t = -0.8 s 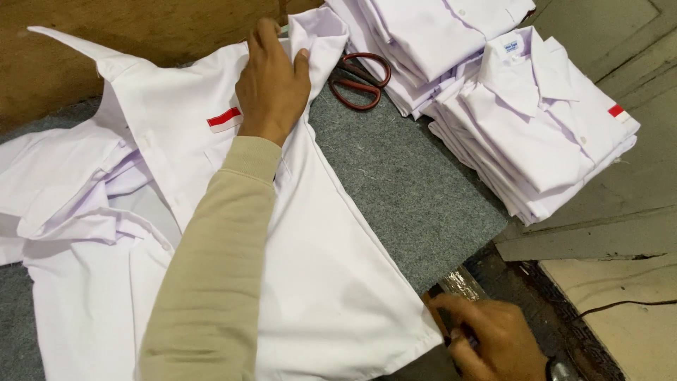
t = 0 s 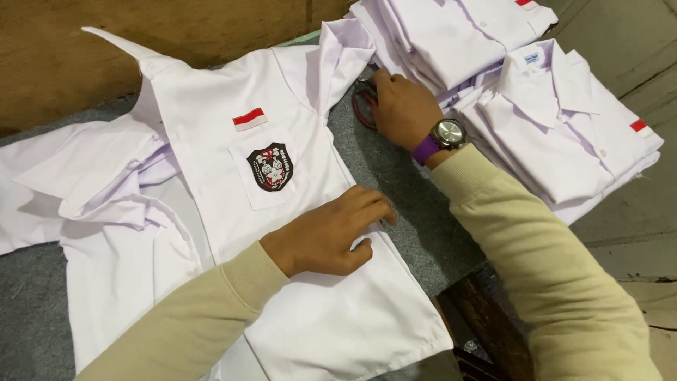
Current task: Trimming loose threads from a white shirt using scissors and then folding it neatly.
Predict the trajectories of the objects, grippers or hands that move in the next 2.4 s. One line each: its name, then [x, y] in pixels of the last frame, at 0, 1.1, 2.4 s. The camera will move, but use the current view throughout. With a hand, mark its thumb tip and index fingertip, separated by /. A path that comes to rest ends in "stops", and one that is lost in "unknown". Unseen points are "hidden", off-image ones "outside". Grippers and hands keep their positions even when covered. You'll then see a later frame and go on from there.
white shirt with badge: [227, 212] [227, 206] [199, 217]
red-handled scissors: [367, 97] [459, 255] [427, 177]
left hand: [365, 241]/[392, 226] [380, 204]/[389, 201] outside
right hand: [378, 104]/[382, 90] [459, 278]/[458, 234] [195, 61]/[189, 61]

